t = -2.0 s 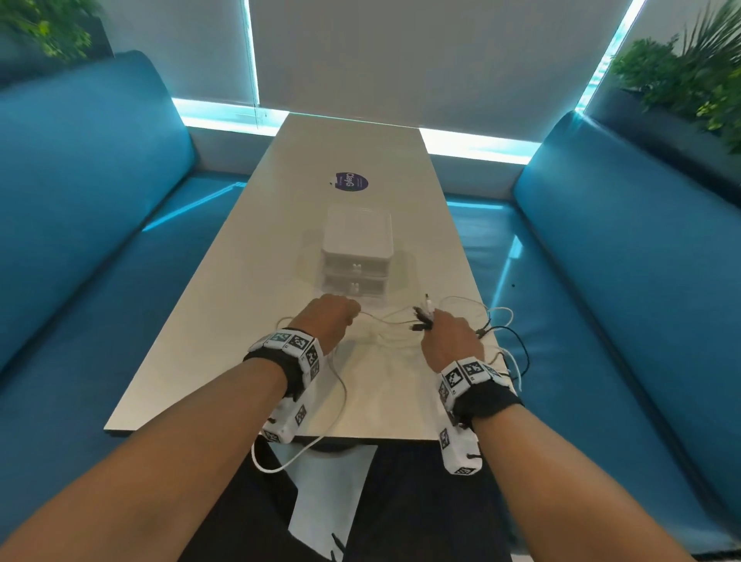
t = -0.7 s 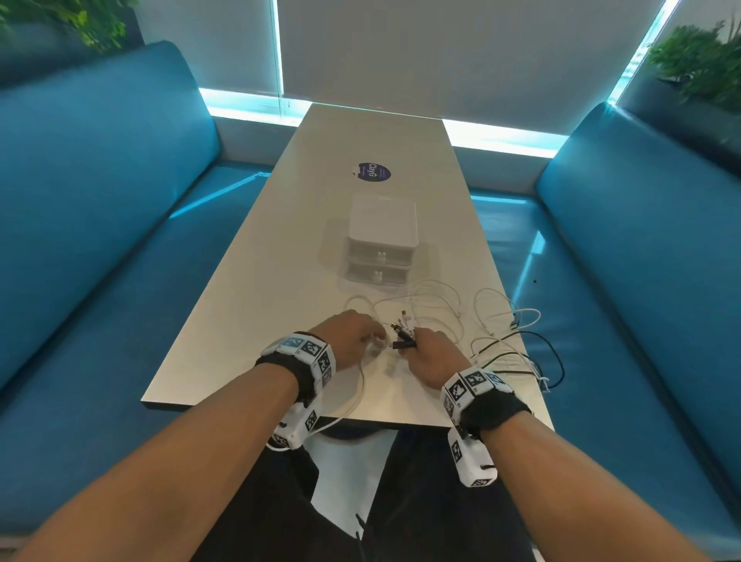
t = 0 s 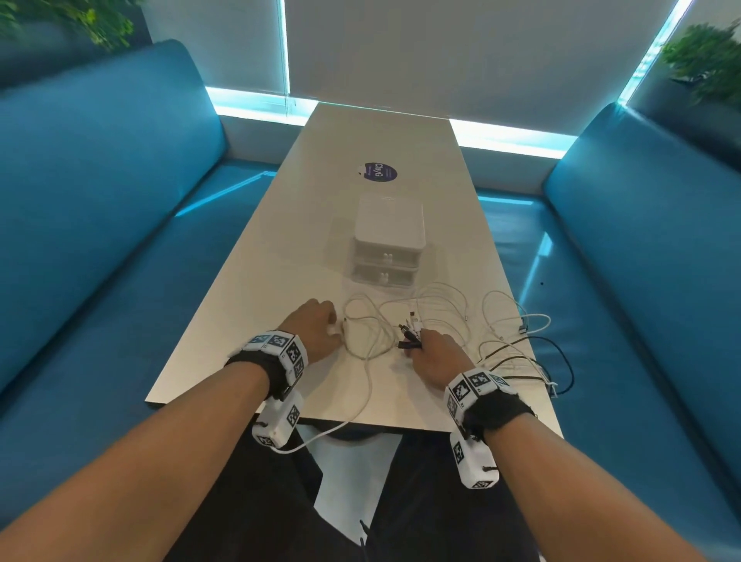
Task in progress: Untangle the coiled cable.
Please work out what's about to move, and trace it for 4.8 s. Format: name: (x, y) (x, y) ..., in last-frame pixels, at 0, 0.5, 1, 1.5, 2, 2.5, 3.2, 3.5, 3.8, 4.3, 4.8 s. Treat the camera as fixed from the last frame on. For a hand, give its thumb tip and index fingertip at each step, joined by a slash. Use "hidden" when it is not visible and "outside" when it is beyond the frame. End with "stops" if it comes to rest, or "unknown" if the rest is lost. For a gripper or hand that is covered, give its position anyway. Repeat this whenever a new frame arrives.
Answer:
bundle of black and white cables: (410, 337) (403, 315) (407, 308) (401, 322) (411, 316) (412, 316) (421, 301) (407, 308) (413, 325) (399, 322) (434, 311)
left hand: (339, 335)/(332, 322) (355, 311)/(349, 312) (378, 312)/(370, 314) (373, 315)/(376, 313) (385, 326)/(383, 318) (394, 339)/(392, 325) (397, 342)/(396, 358) (399, 351)/(398, 366) (376, 328)/(355, 340) (388, 329)/(385, 335) (366, 307)/(351, 320)
right hand: (412, 348)/(416, 348) (401, 322)/(399, 325) (391, 312)/(391, 325) (395, 330)/(394, 342) (399, 315)/(395, 338) (398, 320)/(393, 336) (413, 307)/(407, 315) (400, 315)/(398, 329) (421, 330)/(425, 329) (400, 328)/(398, 334) (439, 316)/(430, 314)

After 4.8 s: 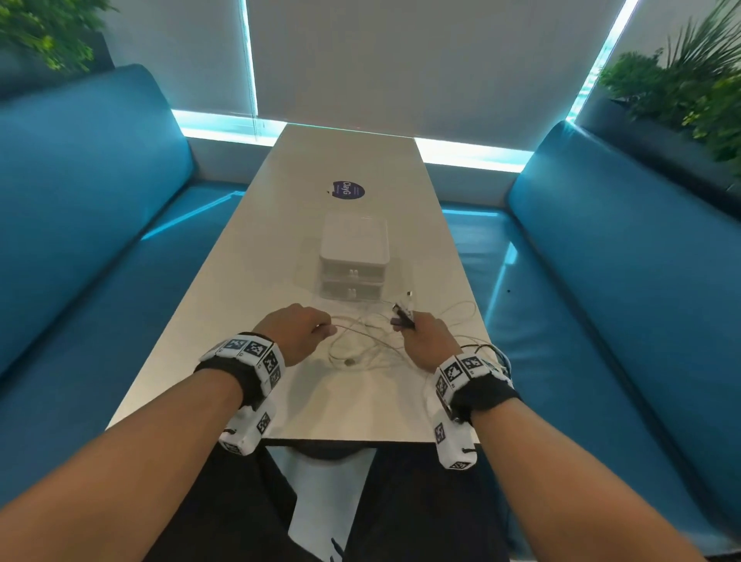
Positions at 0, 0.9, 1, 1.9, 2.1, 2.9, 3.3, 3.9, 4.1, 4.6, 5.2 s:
bundle of black and white cables: (399, 324) (408, 325) (413, 318) (392, 327) (413, 330) (408, 332) (401, 338) (448, 345) (447, 348) (437, 349) (418, 342)
left hand: (332, 324)/(318, 337) (326, 318)/(312, 332) (325, 323)/(313, 332) (359, 332)/(342, 344) (333, 327)/(320, 341) (348, 333)/(342, 347) (378, 337)/(368, 350) (396, 307)/(391, 317) (386, 304)/(374, 321) (382, 310)/(367, 332) (353, 300)/(345, 319)
right hand: (404, 329)/(396, 327) (416, 327)/(420, 329) (415, 319)/(422, 324) (392, 333)/(393, 336) (424, 331)/(427, 330) (416, 332)/(417, 332) (405, 341)/(407, 342) (386, 339)/(380, 345) (377, 343)/(376, 338) (358, 363)/(351, 335) (340, 342)/(342, 335)

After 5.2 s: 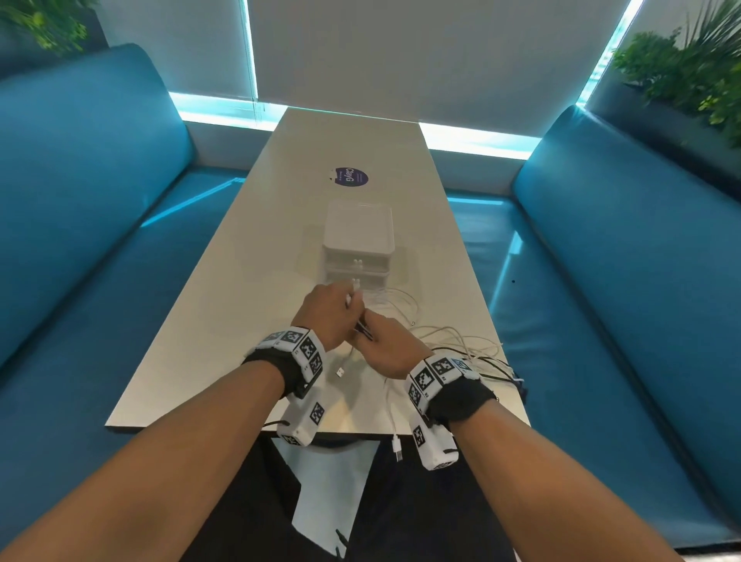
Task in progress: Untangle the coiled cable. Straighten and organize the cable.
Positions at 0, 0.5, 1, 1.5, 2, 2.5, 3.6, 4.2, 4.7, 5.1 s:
bundle of black and white cables: (424, 334) (416, 322) (409, 332) (416, 339) (354, 325) (330, 326) (332, 342) (341, 327) (349, 332) (360, 344)
left hand: (357, 291)/(349, 310) (331, 283)/(319, 308) (340, 295)/(329, 346) (342, 280)/(335, 304) (287, 262)/(292, 283) (247, 255)/(254, 260) (224, 244)/(227, 257) (217, 235)/(217, 249) (197, 240)/(197, 256) (199, 239)/(200, 253)
right hand: (344, 333)/(346, 326) (357, 329)/(367, 337) (348, 325)/(354, 331) (333, 328)/(344, 335) (356, 345)/(362, 333) (340, 321)/(338, 332) (356, 354)/(352, 349) (441, 337)/(435, 331) (471, 366)/(483, 337) (466, 361)/(490, 338)

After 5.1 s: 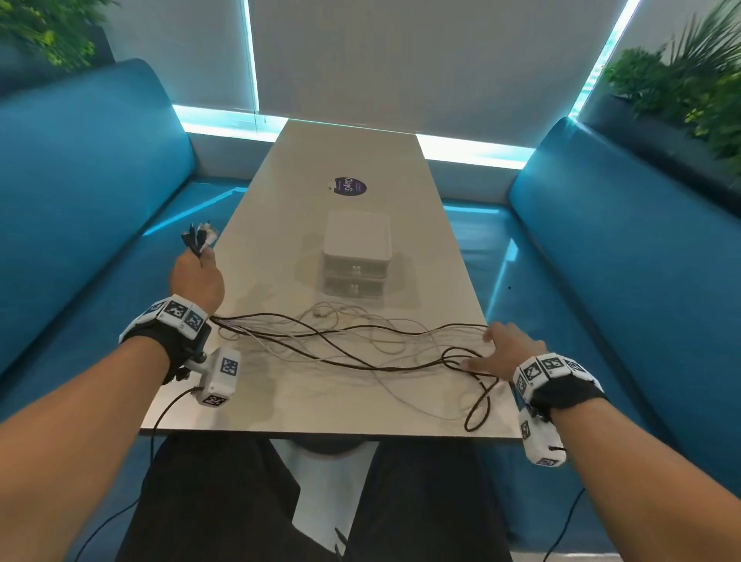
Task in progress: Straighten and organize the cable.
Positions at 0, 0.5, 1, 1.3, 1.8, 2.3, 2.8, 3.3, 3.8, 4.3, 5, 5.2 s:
bundle of black and white cables: (359, 348) (371, 347) (349, 342) (308, 337) (320, 340) (326, 345) (340, 345) (350, 343) (344, 344) (357, 339) (336, 335) (331, 328)
left hand: (204, 246)/(205, 260) (217, 244)/(213, 254) (227, 232)/(232, 248) (225, 245)/(235, 258) (207, 238)/(215, 260) (207, 233)/(212, 246) (216, 236)/(220, 250) (212, 224)/(214, 239) (209, 229)/(208, 243) (219, 225)/(220, 239) (216, 230)/(221, 243) (200, 223)/(204, 235)
right hand: (462, 364)/(485, 342) (535, 361)/(531, 363) (427, 328)/(421, 313) (328, 330)/(307, 315) (354, 340)/(362, 335) (391, 327)/(415, 336) (452, 337)/(452, 342) (458, 341)/(451, 347) (442, 350)/(458, 317) (500, 340)/(496, 321) (356, 351)/(357, 353) (398, 344)/(394, 352)

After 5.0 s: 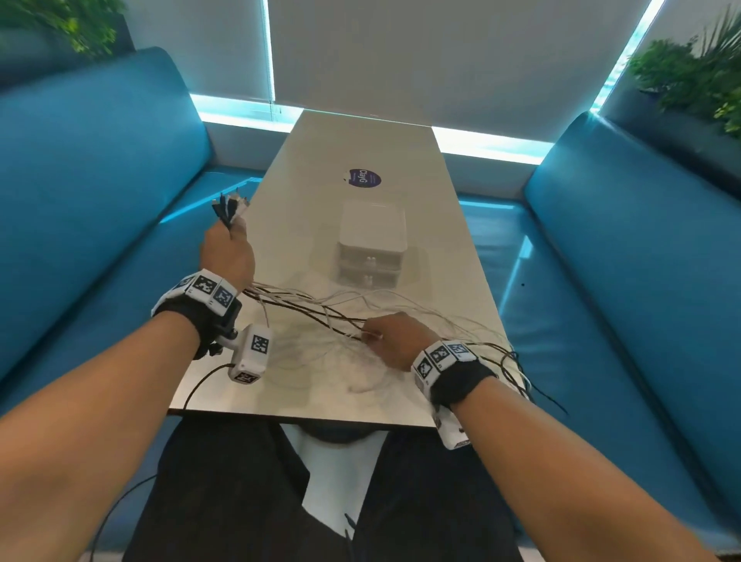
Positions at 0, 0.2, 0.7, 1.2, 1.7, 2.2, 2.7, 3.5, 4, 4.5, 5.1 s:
bundle of black and white cables: (350, 324) (345, 318) (359, 313) (364, 316) (364, 321) (366, 328) (370, 332) (371, 334) (378, 337) (377, 338) (370, 330)
left hand: (235, 217)/(239, 230) (220, 210)/(222, 221) (228, 206)/(227, 220) (224, 206)/(224, 218) (229, 214)/(228, 229) (218, 223)/(218, 237) (216, 223)/(213, 235) (210, 220)/(206, 234) (223, 226)/(217, 237) (231, 221)/(229, 235) (239, 214)/(243, 226)
right hand: (369, 341)/(370, 343) (411, 336)/(406, 343) (442, 340)/(453, 336) (470, 343)/(471, 342) (459, 354)/(486, 350) (512, 351)/(509, 349) (538, 348)/(550, 359) (571, 375)/(573, 365) (523, 380)/(538, 386) (519, 372)/(535, 343) (472, 313)/(480, 315)

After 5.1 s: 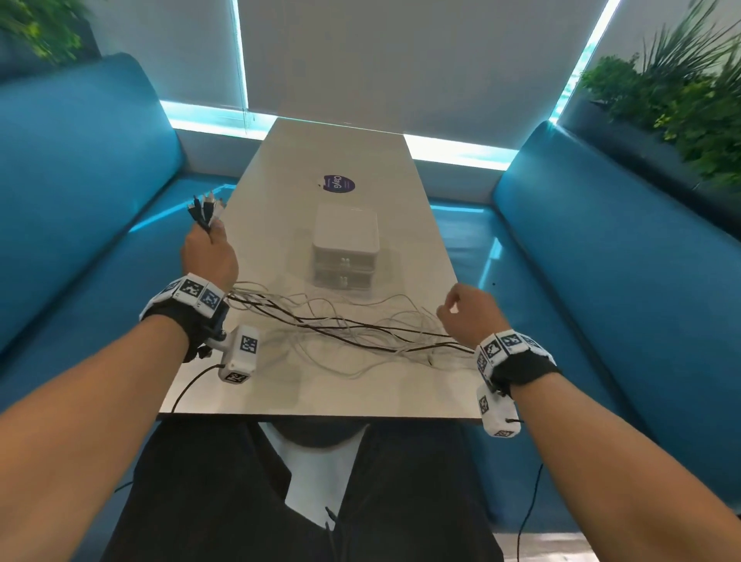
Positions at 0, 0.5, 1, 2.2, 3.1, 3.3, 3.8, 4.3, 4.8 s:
bundle of black and white cables: (345, 328) (382, 316) (308, 301) (340, 304) (345, 320) (344, 326) (345, 330) (357, 312) (363, 311)
left hand: (213, 218)/(217, 229) (254, 217)/(266, 232) (243, 208)/(255, 223) (230, 209)/(235, 220) (225, 217)/(229, 229) (224, 216)/(231, 228) (228, 219)/(233, 229) (230, 214)/(233, 224) (220, 213)/(225, 222)
right hand: (441, 308)/(448, 310) (258, 318)/(270, 268) (295, 323)/(307, 320) (413, 315)/(425, 317) (432, 336)/(442, 333) (427, 345)/(424, 333) (412, 348)/(396, 350) (467, 329)/(465, 330) (485, 335)/(482, 338)

